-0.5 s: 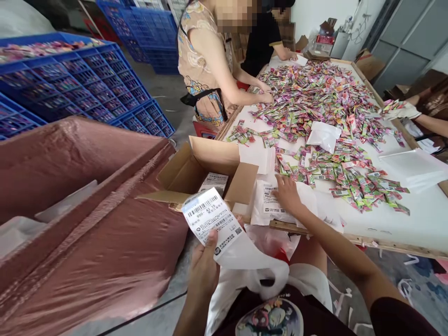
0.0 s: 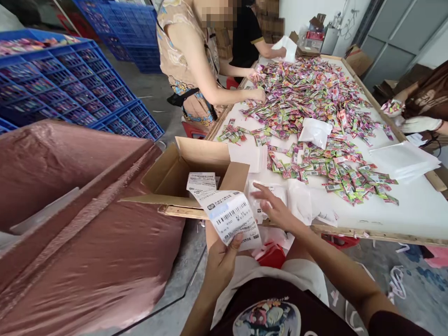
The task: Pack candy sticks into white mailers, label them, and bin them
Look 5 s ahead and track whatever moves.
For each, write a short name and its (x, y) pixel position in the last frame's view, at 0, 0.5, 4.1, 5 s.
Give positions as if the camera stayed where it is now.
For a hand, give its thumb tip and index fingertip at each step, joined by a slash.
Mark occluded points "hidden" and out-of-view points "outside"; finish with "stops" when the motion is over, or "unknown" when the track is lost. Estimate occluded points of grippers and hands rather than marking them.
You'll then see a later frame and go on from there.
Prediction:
strip of shipping labels: (230, 215) (225, 213) (215, 210) (225, 211)
white mailer: (315, 132) (315, 132) (313, 130) (273, 201)
left hand: (246, 233)/(245, 221) (233, 217)/(242, 210) (226, 214)/(229, 214) (234, 218)/(230, 211)
right hand: (252, 206)/(252, 185) (268, 242)/(267, 247) (314, 126)/(327, 126) (291, 207)/(278, 184)

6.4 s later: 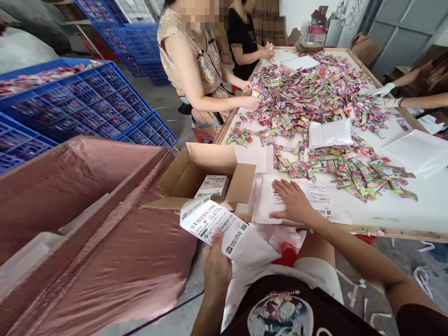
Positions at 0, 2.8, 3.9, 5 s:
strip of shipping labels: (217, 227) (235, 219) (244, 211) (243, 221)
white mailer: (330, 133) hidden (316, 199) (308, 208)
left hand: (218, 229)/(222, 223) (240, 221)/(248, 220) (265, 238)/(265, 228) (246, 224)/(250, 224)

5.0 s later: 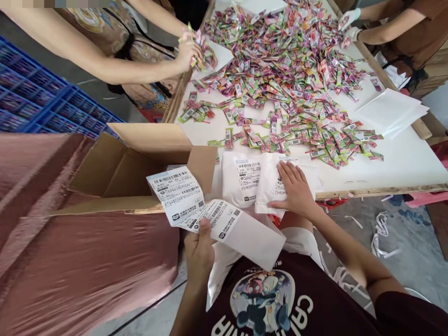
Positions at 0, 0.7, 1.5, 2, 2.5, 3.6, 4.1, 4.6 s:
strip of shipping labels: (203, 213) (204, 202) (203, 203) (199, 216) (194, 232) (195, 203) (193, 213) (182, 211)
white mailer: (281, 185) (279, 188) hidden hidden outside stops
left hand: (206, 216)/(216, 213) (230, 207)/(232, 198) (208, 219)/(219, 211) unknown
right hand: (272, 197)/(276, 167) (249, 169)/(264, 166) unknown

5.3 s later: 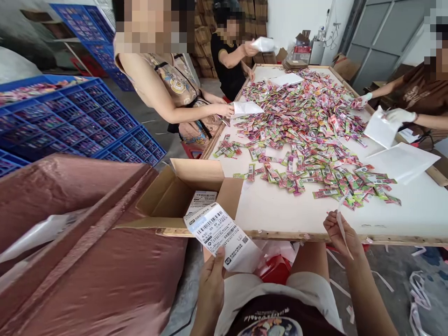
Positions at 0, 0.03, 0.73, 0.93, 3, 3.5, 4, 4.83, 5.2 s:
strip of shipping labels: (218, 235) (219, 235) (219, 234) (218, 233) (220, 230) (231, 222) (237, 210) (238, 211) (229, 220)
white mailer: hidden hidden (295, 157) hidden (293, 153) (296, 228) (297, 234) (284, 234) (292, 227)
shipping label: (343, 229) (345, 231) (312, 164) hidden (290, 150) (303, 221) (293, 228) (280, 238) (286, 230)
left hand: (225, 245)/(231, 243) (225, 244)/(231, 242) (223, 240)/(228, 242) (221, 239)/(227, 240) (221, 238)/(224, 233) (250, 233)/(252, 232) (268, 226)/(264, 220) (263, 226)/(262, 221) (252, 236)/(250, 231)
right hand: (336, 212)/(337, 216) (338, 212)/(338, 216) (317, 158)/(318, 158) unknown

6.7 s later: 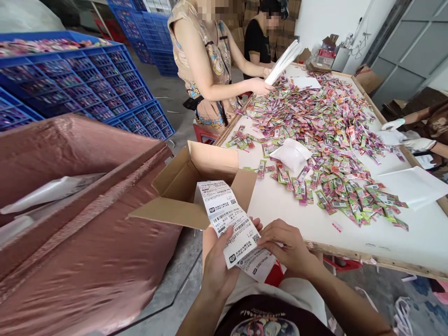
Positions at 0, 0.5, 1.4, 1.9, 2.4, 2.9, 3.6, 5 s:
strip of shipping labels: (230, 222) (224, 223) (211, 221) (214, 215) (218, 216) (222, 220) (233, 224) (236, 218)
white mailer: hidden hidden (323, 157) (322, 157) (310, 188) (296, 226) (295, 225) (53, 188)
shipping label: hidden hidden (368, 154) (323, 156) (318, 184) (311, 224) (308, 224) hidden
left hand: (236, 226)/(244, 215) (229, 226)/(234, 214) (222, 226)/(230, 215) (230, 223)/(229, 212) (233, 220)/(230, 211) (232, 225)/(232, 215) (242, 231)/(241, 222) (243, 224)/(249, 219)
right hand: (262, 243)/(258, 248) (261, 247)/(258, 249) (360, 162)/(362, 165) (331, 167)/(334, 167) unknown

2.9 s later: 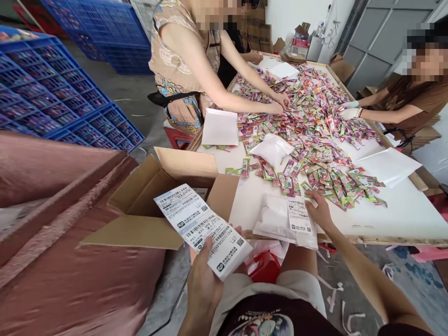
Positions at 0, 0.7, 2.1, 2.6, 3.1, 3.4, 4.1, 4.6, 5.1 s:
strip of shipping labels: (203, 231) (217, 232) (218, 226) (211, 233) (214, 230) (218, 229) (218, 232) (216, 231) (216, 240)
white mailer: (272, 149) (272, 149) (272, 149) (272, 149) (275, 165) (285, 213) (286, 214) (288, 214) (97, 174)
white mailer: (286, 220) (285, 220) outside stops
shipping label: hidden hidden hidden hidden (332, 187) (347, 218) (285, 209) (285, 210) (142, 135)
left hand: (215, 234)/(216, 222) (227, 238)/(226, 228) (226, 232)/(234, 224) (217, 232)/(224, 227) (217, 233)/(220, 226) (221, 233)/(225, 228) (221, 237)/(225, 231) (220, 238)/(225, 232) (223, 249)/(232, 240)
right hand: (303, 198)/(303, 194) (304, 217)/(310, 214) (253, 253)/(247, 255) unknown

